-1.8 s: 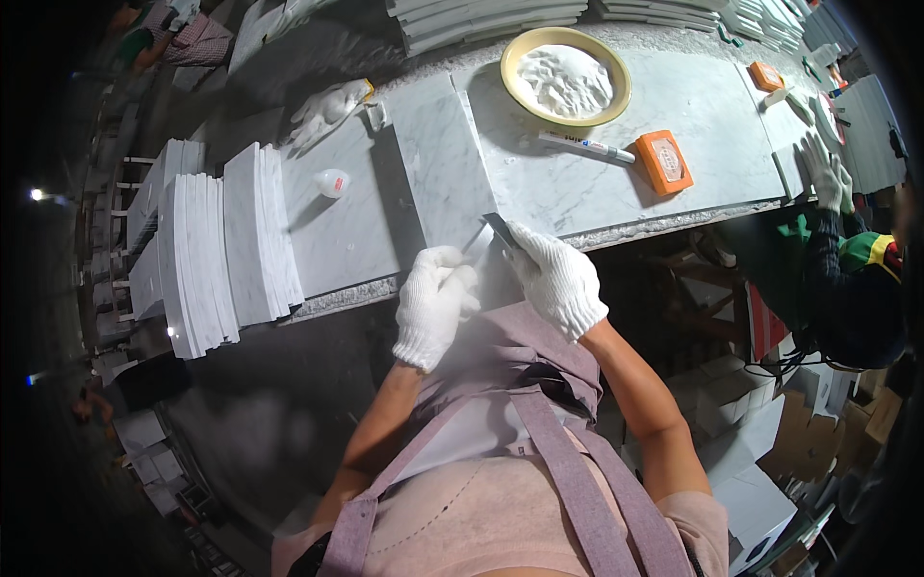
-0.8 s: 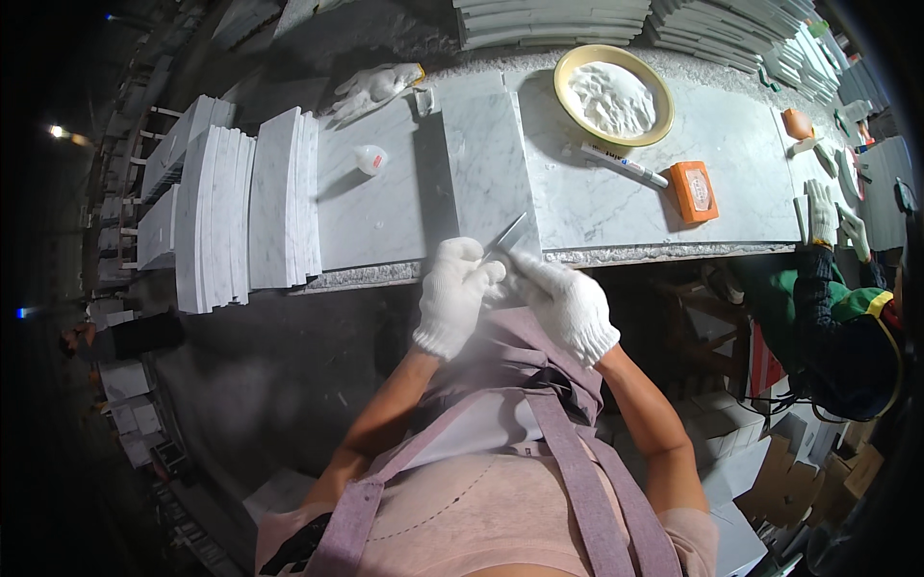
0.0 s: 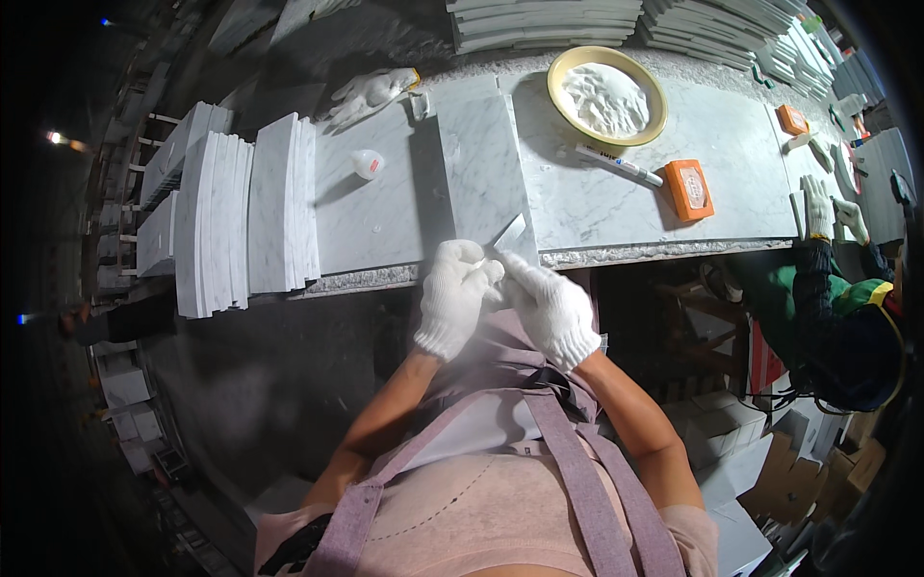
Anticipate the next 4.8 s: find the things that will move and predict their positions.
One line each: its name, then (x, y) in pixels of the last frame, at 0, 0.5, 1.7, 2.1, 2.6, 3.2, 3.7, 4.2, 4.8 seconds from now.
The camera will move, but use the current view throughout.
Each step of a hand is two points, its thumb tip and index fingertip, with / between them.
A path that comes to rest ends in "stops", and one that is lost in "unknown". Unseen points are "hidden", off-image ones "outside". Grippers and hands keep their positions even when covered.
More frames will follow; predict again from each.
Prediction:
rectangular white marble tile: (488, 190) (488, 190) (488, 190) (488, 190) (488, 190) (488, 190) (488, 190) (469, 200) (486, 211)
long flat metal blade: hidden (546, 221) (586, 212) (602, 252) (623, 259) (590, 237) (524, 260) (473, 290) (603, 253)
thin metal scraper blade: (505, 238) hidden (575, 244) (559, 117) (559, 104) (558, 89) stops
left hand: (490, 267)/(477, 256) (478, 250)/(480, 235) (519, 261)/(538, 253) (538, 119)/(533, 110) (563, 99)/(547, 86) (485, 254)/(465, 220) (474, 265)/(447, 230) (468, 243)/(433, 228) (440, 243)/(443, 233)
right hand: (516, 280)/(505, 248) (551, 248)/(556, 212) (591, 240)/(609, 210) (603, 274)/(619, 245) (624, 280)/(636, 257) (584, 261)/(581, 263) (541, 278)/(546, 265) (491, 314)/(498, 297) (592, 276)/(587, 271)

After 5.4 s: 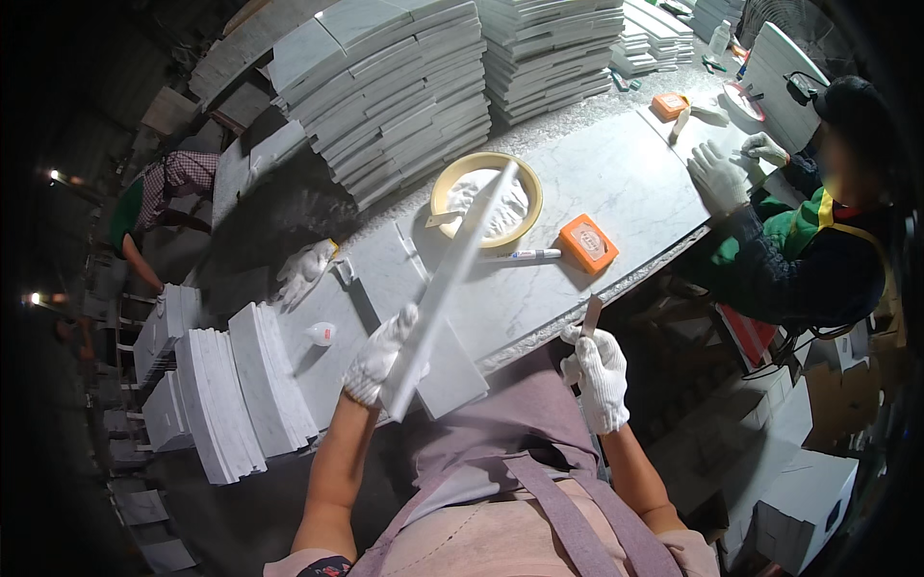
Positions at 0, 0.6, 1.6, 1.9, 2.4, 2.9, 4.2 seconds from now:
rectangular white marble tile: (452, 281) (439, 369) (432, 362) stops
long flat metal blade: (591, 317) (586, 314) (549, 359) (499, 310) (458, 338) (450, 348) (455, 350)
left hand: (406, 325)/(430, 318) (402, 373)/(409, 362) (411, 311)/(392, 284) (420, 308)/(410, 289) stops
right hand: (585, 336)/(572, 336) (575, 334)/(567, 329) (547, 379)/(545, 375) (525, 325)/(512, 308) (490, 322)/(473, 318) (482, 330)/(468, 324) (495, 338)/(471, 332)

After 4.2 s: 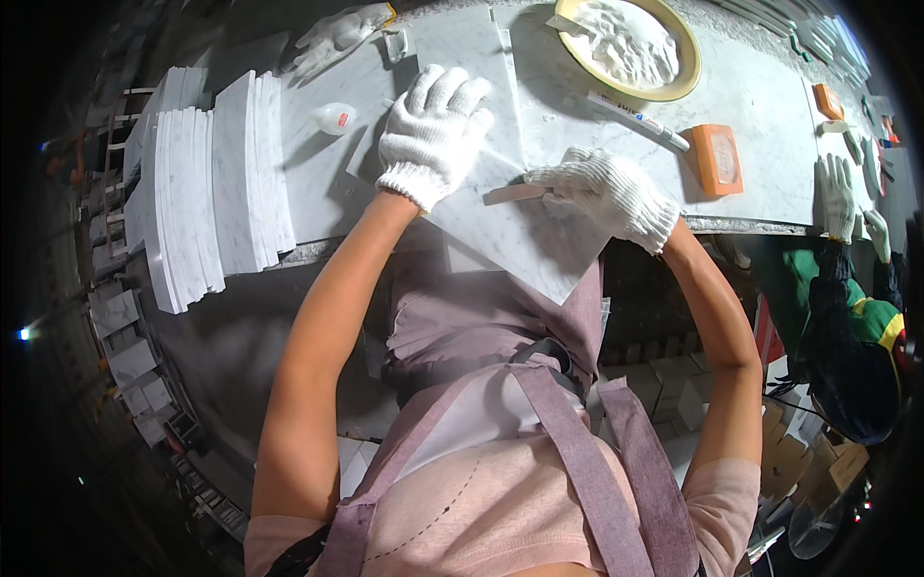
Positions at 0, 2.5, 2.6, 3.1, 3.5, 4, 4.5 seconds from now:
rectangular white marble tile: (476, 199) (486, 181) (485, 179) (486, 177) (491, 179) (488, 180) (485, 185)
long flat metal blade: (513, 193) (585, 258) (567, 249) (545, 250) (633, 230) (540, 184) (537, 197)
left hand: (480, 116)/(482, 89) (487, 263)/(495, 234) (487, 264)/(491, 234) (485, 266)/(490, 230) stops
right hand: (571, 201)/(543, 180) (617, 288)/(615, 269) (601, 271)/(596, 252) (583, 259)/(583, 249) (648, 257)/(644, 239) (579, 194)/(563, 170) (591, 199)/(576, 183)

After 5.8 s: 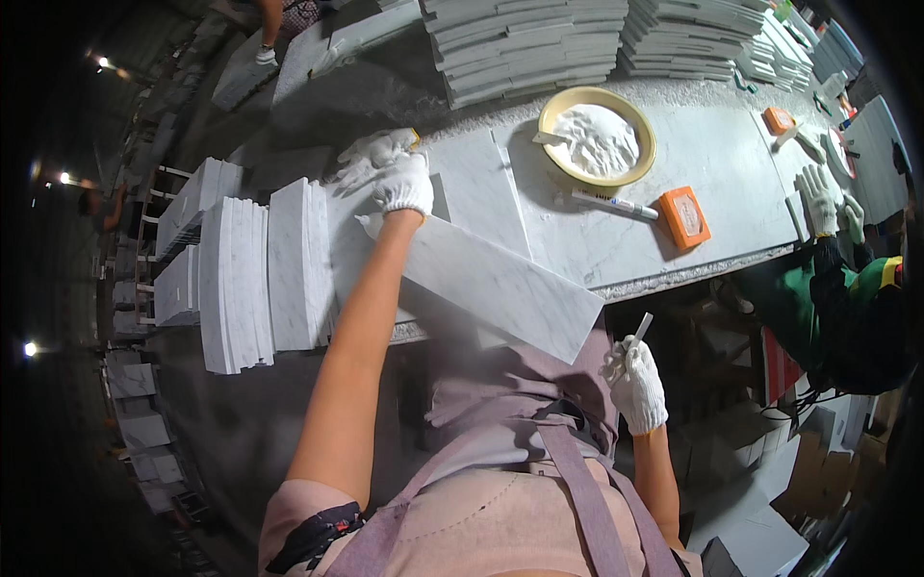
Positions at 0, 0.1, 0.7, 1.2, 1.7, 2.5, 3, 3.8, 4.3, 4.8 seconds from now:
rectangular white marble tile: (484, 281) (484, 281) (493, 286) (495, 286) stops
long flat metal blade: (641, 330) (640, 330) (605, 331) (602, 326) (601, 325) (633, 345) (655, 334) (633, 329) (617, 333) (619, 333)
small gray-white scraping tool: hidden hidden (548, 253) (566, 274) (562, 268) (456, 161) (453, 161) (453, 161) (466, 157) (534, 248)
left hand: (422, 162)/(411, 159) (418, 158)/(410, 160) (525, 274)/(535, 265) (542, 284)/(554, 276) (547, 283)/(551, 282) (446, 178)/(450, 161) (586, 363)/(593, 304) (501, 292)/(508, 265) (469, 178)/(460, 173) (534, 273)/(534, 263)
right hand: (631, 348)/(624, 344) (625, 348)/(620, 342) (599, 340)/(586, 345) (601, 341)/(585, 343) (601, 340)/(585, 344) (629, 364)/(617, 356) (650, 355)/(637, 348) (625, 349)/(614, 343) (613, 350)/(596, 340) (614, 347)/(596, 338)

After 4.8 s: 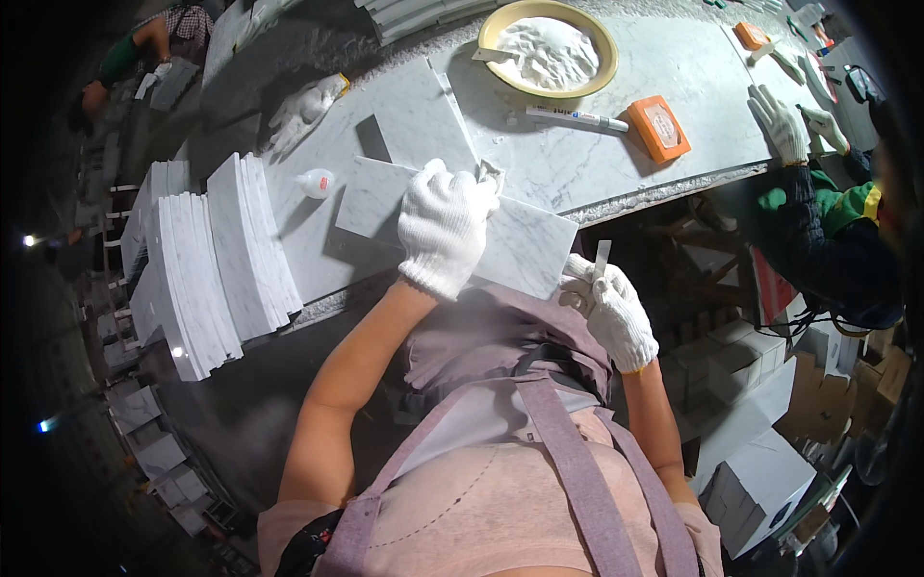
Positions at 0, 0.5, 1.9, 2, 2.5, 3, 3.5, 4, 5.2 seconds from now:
rectangular white marble tile: (459, 225) (461, 227) (459, 218) (459, 217) (449, 223) (432, 230) (372, 325) (327, 303) (227, 262)
long flat metal blade: (601, 261) (612, 251) (632, 229) (610, 219) (569, 231) (491, 236) (393, 245) (293, 259) (480, 227)
small gray-white scraping tool: (489, 176) (419, 107) (364, 75) stops
left hand: (493, 204)/(492, 193) (403, 141)/(397, 131) (517, 341)/(520, 326) (510, 327)/(509, 312) (491, 269)/(512, 283) (491, 279)/(502, 268) (410, 399)/(410, 359) (353, 384)/(363, 348) (241, 321)/(257, 310)
right hand: (597, 278)/(575, 269) (603, 276)/(589, 266) (609, 249)/(597, 243) (599, 238)/(590, 240) (575, 245)/(568, 247) (528, 316)/(515, 296) (501, 304)/(493, 297) (321, 301)/(319, 299) (484, 256)/(481, 249)

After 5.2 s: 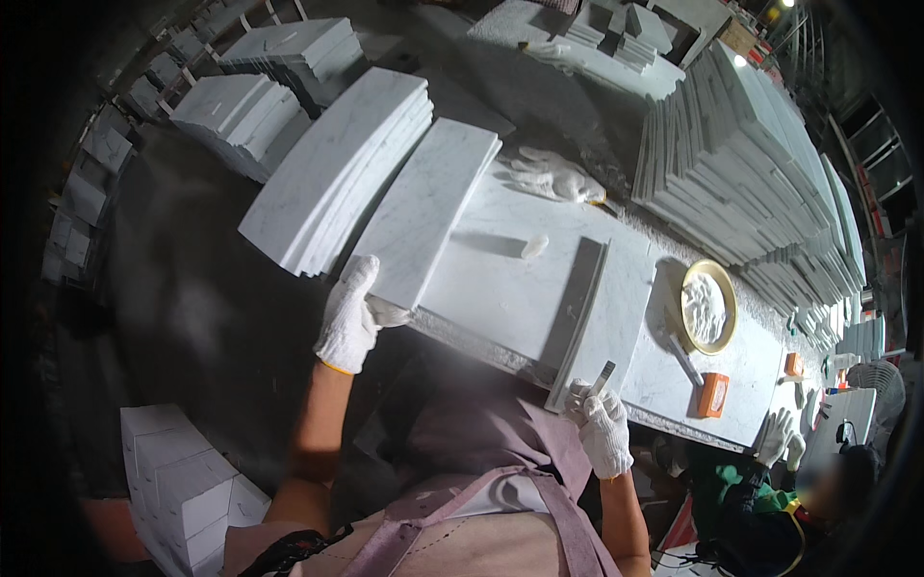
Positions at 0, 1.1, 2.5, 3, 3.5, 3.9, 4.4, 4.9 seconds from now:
long flat metal blade: (601, 379) (648, 448) (691, 318) (688, 315) (638, 319) (625, 306) (651, 386) (664, 392)
left hand: (371, 262)/(385, 266) (606, 359)/(627, 328) (575, 450)/(580, 437) (572, 448)/(576, 436) (571, 450)/(575, 438) (564, 450)/(568, 437) (532, 333)/(529, 307) (533, 255)/(519, 237)
right hand: (590, 399)/(584, 390) (629, 458)/(624, 452) (698, 334)/(696, 329) (697, 332)/(692, 325) (649, 339)/(647, 329) (636, 330)/(641, 314) (659, 390)/(652, 373) (649, 402)/(638, 393)

